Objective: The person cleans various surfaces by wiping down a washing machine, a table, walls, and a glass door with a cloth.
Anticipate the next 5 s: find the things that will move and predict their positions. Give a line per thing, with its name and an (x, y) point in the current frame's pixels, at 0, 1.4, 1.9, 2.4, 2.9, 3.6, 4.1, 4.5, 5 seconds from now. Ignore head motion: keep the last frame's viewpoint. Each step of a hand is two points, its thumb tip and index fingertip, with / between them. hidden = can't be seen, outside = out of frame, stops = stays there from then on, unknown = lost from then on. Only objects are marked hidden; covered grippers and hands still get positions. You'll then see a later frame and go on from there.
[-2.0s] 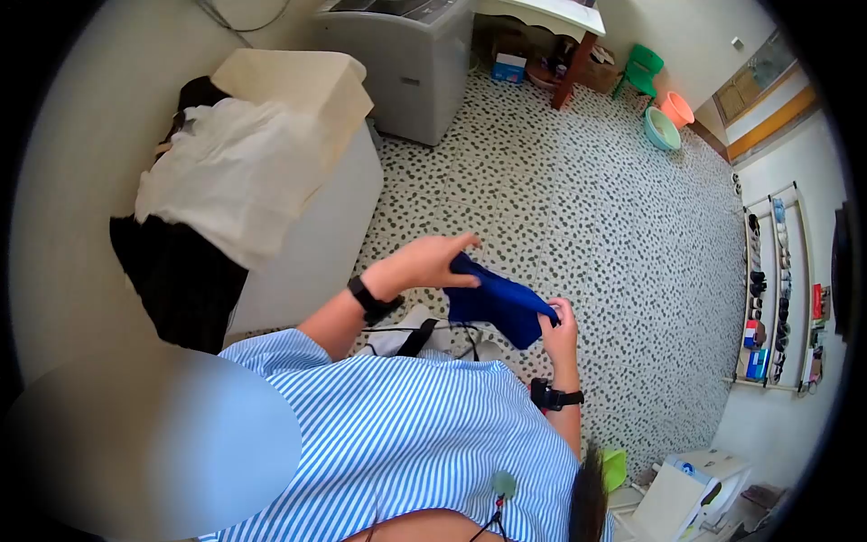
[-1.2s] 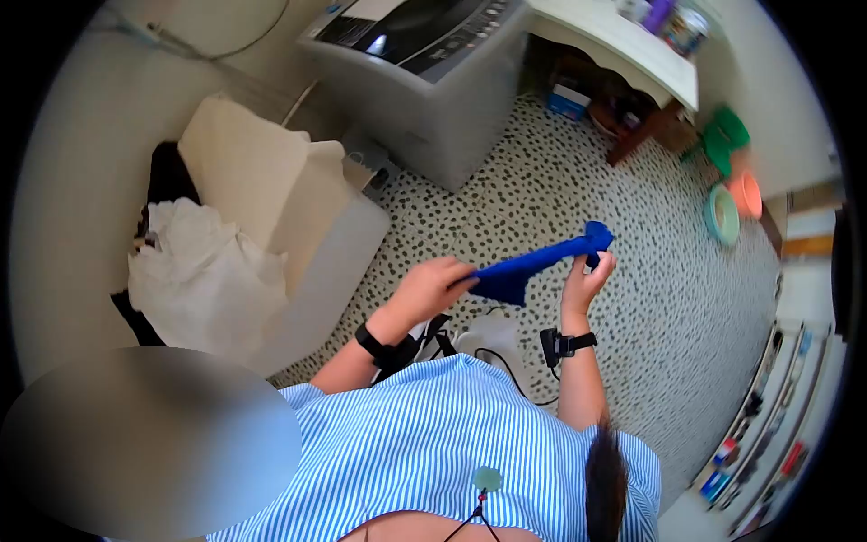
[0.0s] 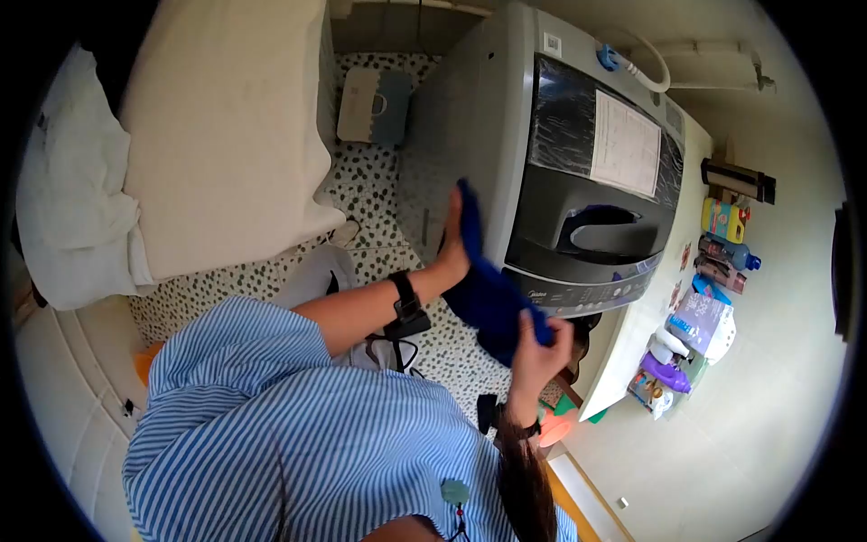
blue cleaning cloth: (490, 291) (481, 119) (445, 260) (580, 270) (566, 262) (612, 254) (605, 185) (610, 164) (653, 194)
left hand: (479, 222)/(468, 189) (466, 60)/(468, 57) (434, 217)/(436, 224) (522, 243)/(534, 196) (498, 315)/(533, 293) (585, 267)/(589, 239) (581, 187)/(572, 158) (603, 159)/(597, 130) (645, 195)/(661, 168)
right hand: (529, 312)/(546, 322) (510, 145)/(508, 127) (482, 291)/(483, 280) (599, 279)/(623, 273) (589, 266)/(595, 253) (625, 244)/(646, 233) (615, 169)/(631, 139) (624, 154)/(626, 121) (657, 208)/(668, 187)

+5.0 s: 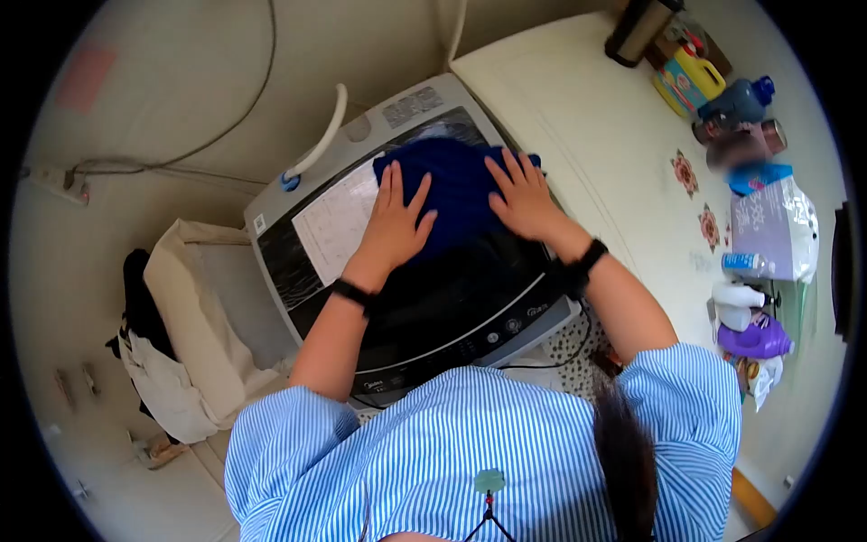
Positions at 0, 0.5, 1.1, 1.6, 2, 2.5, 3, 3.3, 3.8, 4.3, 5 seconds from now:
blue cleaning cloth: (455, 198) (468, 202) (508, 335) (462, 382) (523, 344) (471, 361) (490, 347) (514, 320) (470, 345) (637, 418) (685, 398)
left hand: (432, 217)/(419, 173) (461, 215)/(444, 173) (477, 387)/(484, 350) (419, 421)/(426, 402) (490, 380)/(511, 370) (432, 395)/(447, 378) (427, 403)/(430, 379) (470, 365)/(477, 345) (473, 364)/(478, 342) (605, 417)/(625, 404) (662, 413)/(679, 395)
right hand: (492, 197)/(490, 158) (489, 194)/(490, 156) (523, 350)/(540, 322) (482, 385)/(502, 369) (566, 322)/(580, 309) (493, 344)/(503, 332) (494, 353)/(520, 339) (532, 304)/(553, 298) (474, 352)/(471, 351) (637, 464)/(641, 463) (680, 406)/(692, 401)

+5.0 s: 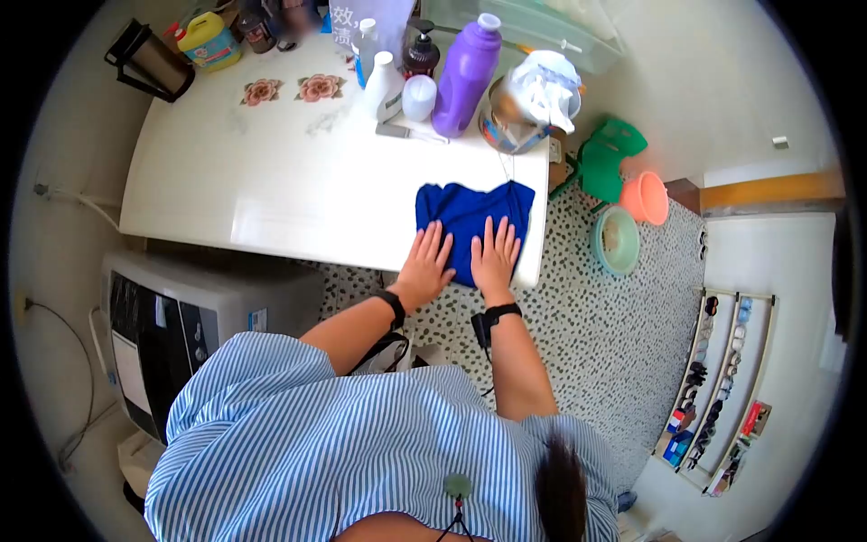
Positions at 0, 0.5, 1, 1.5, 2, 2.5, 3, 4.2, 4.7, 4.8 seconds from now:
blue cleaning cloth: (470, 224) (490, 214) (325, 206) (311, 175) (244, 116) (159, 201) (161, 157) (164, 196) (259, 141) (252, 135)
left hand: (453, 268)/(450, 233) (468, 250)/(481, 218) (309, 219)/(293, 193) (307, 179)/(303, 156) (232, 127)/(212, 119) (153, 211)/(141, 226) (149, 140)/(144, 140) (152, 210)/(140, 224) (262, 147)/(249, 133) (257, 152)/(243, 138)
right hand: (478, 236)/(493, 215) (494, 198)/(516, 180) (338, 205)/(337, 173) (318, 200)/(326, 168) (251, 101)/(265, 80) (155, 213)/(146, 206) (170, 156)/(166, 141) (188, 203)/(172, 191) (277, 122)/(280, 94) (256, 112)/(259, 86)

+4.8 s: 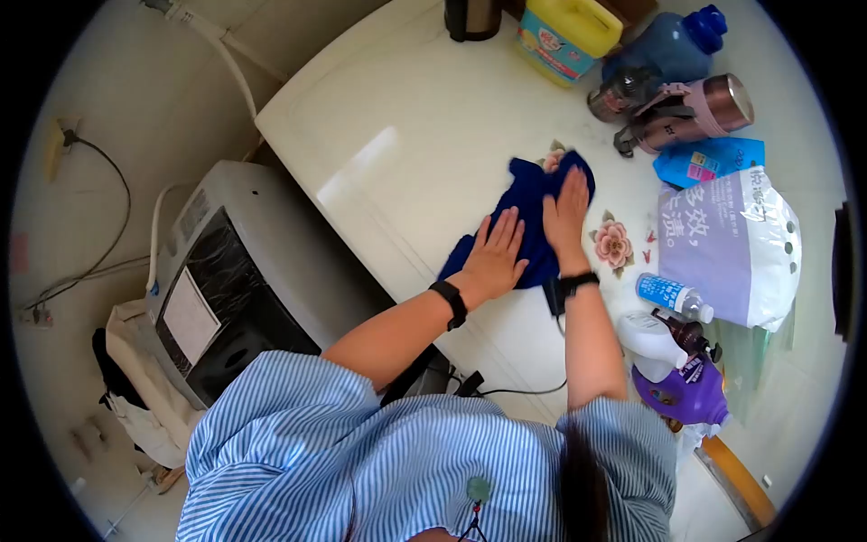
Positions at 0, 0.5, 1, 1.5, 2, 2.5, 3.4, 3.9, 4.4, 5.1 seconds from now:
blue cleaning cloth: (526, 225) (409, 208) (509, 236) (554, 430) (573, 426) (574, 445) (571, 536) (662, 516) (746, 499) hidden
left hand: (520, 262)/(516, 222) (409, 215)/(377, 190) (493, 240)/(500, 201) (518, 441)/(548, 424) (564, 413)/(584, 397) (549, 445)/(571, 430) (568, 531)/(574, 522) (669, 512)/(673, 506) (749, 501)/(753, 498) unknown
right hand: (546, 196)/(572, 167) (401, 184)/(395, 153) (524, 282)/(548, 259) (560, 446)/(583, 434) (572, 432)/(591, 423) (560, 463)/(578, 460) outside (659, 521)/(659, 523) (748, 502)/(753, 494) unknown

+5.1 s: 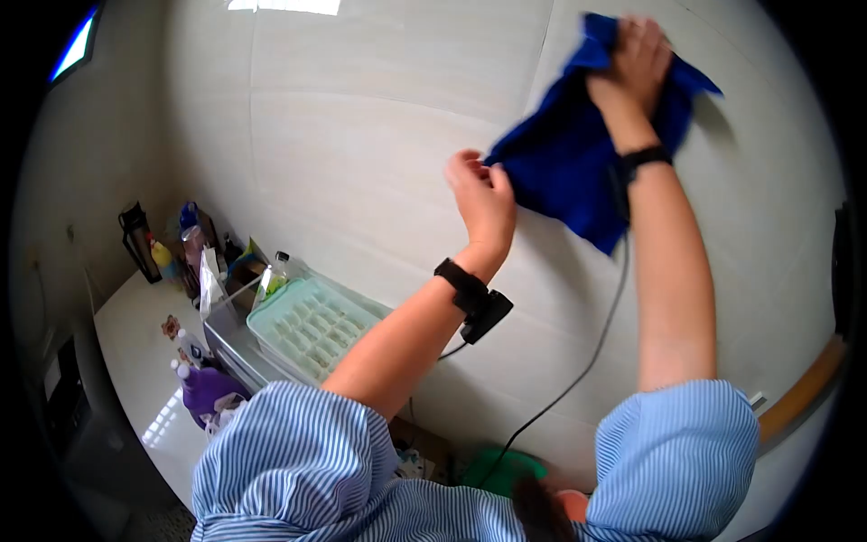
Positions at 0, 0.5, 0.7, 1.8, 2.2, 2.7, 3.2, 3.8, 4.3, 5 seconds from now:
blue cleaning cloth: (589, 140) (432, 213) (551, 199) (538, 257) (469, 336) (543, 164) (629, 386) (473, 281) (561, 315) (612, 396)
left hand: (502, 168)/(487, 159) (453, 242)/(423, 229) (538, 212)/(520, 174) (490, 246)/(458, 225) (459, 335)/(452, 312) (542, 160)/(529, 124) (634, 386)/(649, 376) (459, 300)/(428, 285) (556, 299)/(553, 267) (575, 409)/(574, 401)
right hand: (602, 49)/(626, 22) (425, 220)/(409, 201) (520, 206)/(512, 173) (542, 223)/(576, 190) (471, 327)/(462, 304) (566, 174)/(579, 138) (649, 386)/(644, 386) (468, 265)/(463, 244) (577, 339)/(607, 328) (625, 378)/(636, 375)

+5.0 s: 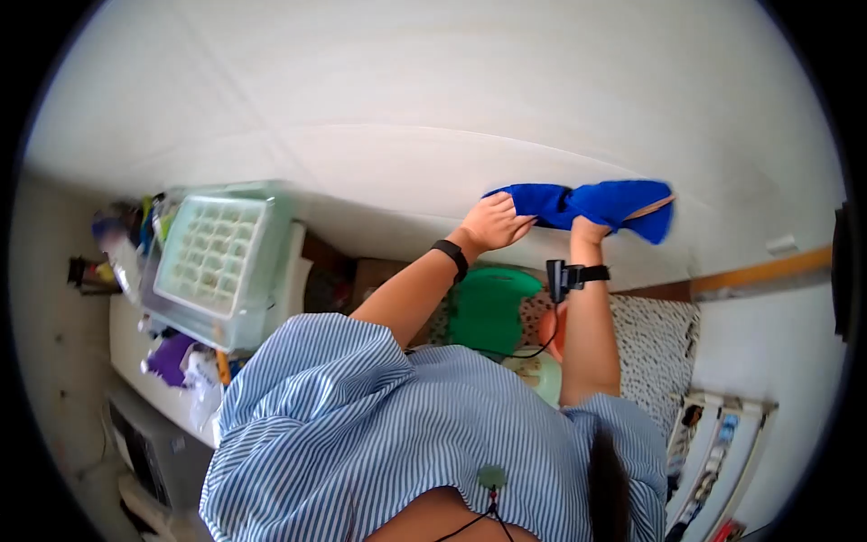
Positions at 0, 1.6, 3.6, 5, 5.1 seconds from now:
blue cleaning cloth: (580, 206) (807, 117) (807, 157) (829, 246) (823, 258)
left hand: (529, 227)/(525, 215) (755, 165)/(759, 86) unknown

